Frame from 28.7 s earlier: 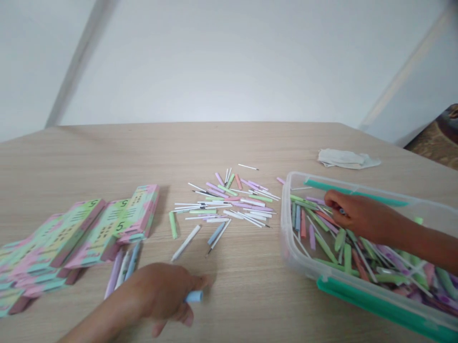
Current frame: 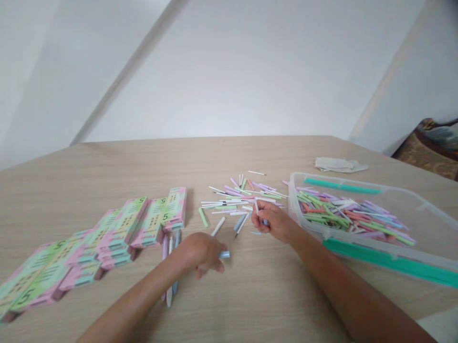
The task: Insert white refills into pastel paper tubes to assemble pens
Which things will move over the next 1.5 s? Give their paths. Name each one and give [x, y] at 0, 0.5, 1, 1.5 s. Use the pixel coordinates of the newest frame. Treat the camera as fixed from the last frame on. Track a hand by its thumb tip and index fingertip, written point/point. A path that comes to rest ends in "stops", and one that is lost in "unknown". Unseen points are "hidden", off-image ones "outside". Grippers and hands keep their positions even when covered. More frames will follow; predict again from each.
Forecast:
light blue pen tube: [225, 254] [224, 252] [224, 252] [219, 244]
clear plastic bin with teal latches: [369, 224] [383, 219] [407, 204] [391, 210]
small pale blue pen clip: [257, 207] [280, 207] [311, 195] [233, 243]
left hand: [218, 273]/[224, 257] [219, 269]/[227, 249] [218, 267]/[227, 250] [218, 262]/[221, 245]
right hand: [258, 214]/[257, 216] [275, 204]/[277, 208] [308, 199]/[310, 201] [241, 246]/[240, 244]

